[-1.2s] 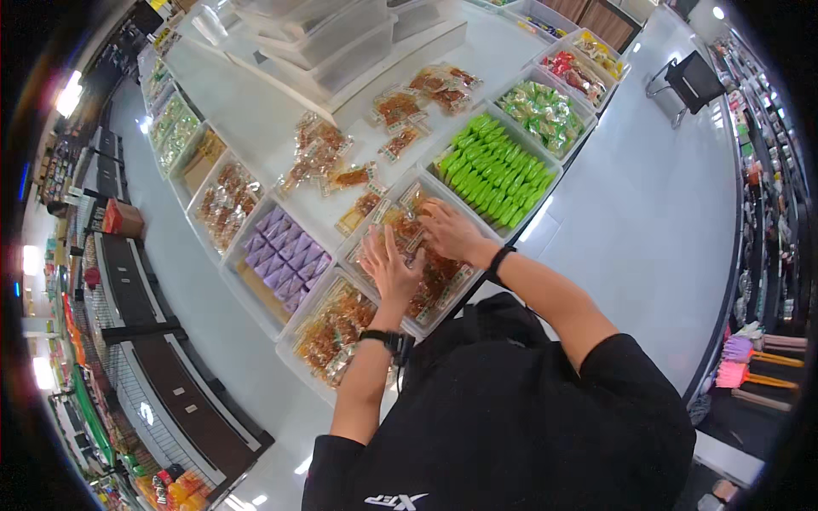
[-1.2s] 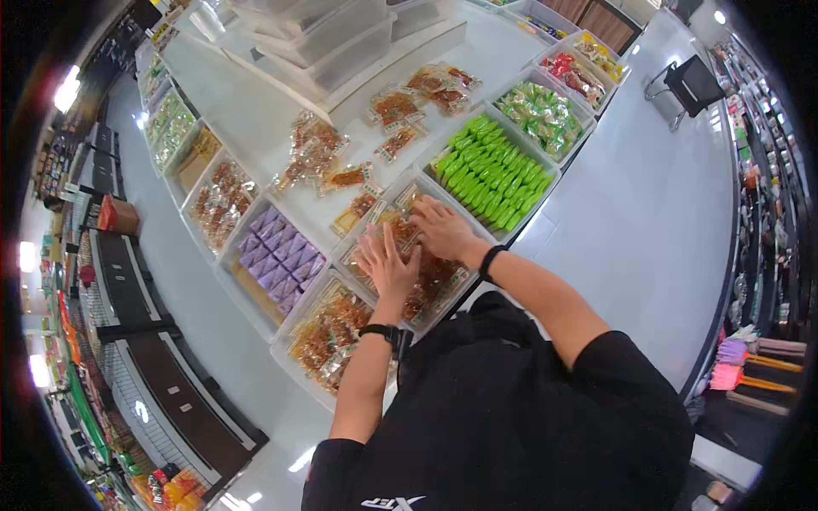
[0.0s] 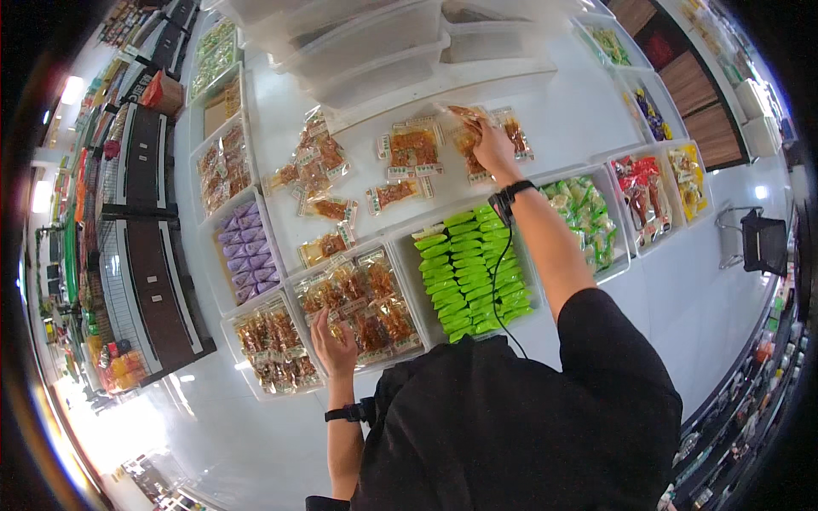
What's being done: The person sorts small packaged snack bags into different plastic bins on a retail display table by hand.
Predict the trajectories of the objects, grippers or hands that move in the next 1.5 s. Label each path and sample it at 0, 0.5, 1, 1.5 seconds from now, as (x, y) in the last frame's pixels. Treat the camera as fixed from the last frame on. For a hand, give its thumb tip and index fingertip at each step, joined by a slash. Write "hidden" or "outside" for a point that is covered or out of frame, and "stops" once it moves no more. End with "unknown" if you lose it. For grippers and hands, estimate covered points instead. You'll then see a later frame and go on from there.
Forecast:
clear bag of orange-brown snack: (465, 130) (381, 238) (339, 341) (306, 347)
clear bag of orange-brown snack: (469, 119) (395, 202) (357, 303) (360, 316)
left hand: (342, 323)/(325, 309) (373, 286)/(368, 266) (358, 309)/(360, 303) (321, 327)/(319, 308)
right hand: (477, 139)/(481, 119) (410, 201)/(404, 189) (387, 273)/(379, 271) (391, 291)/(386, 277)

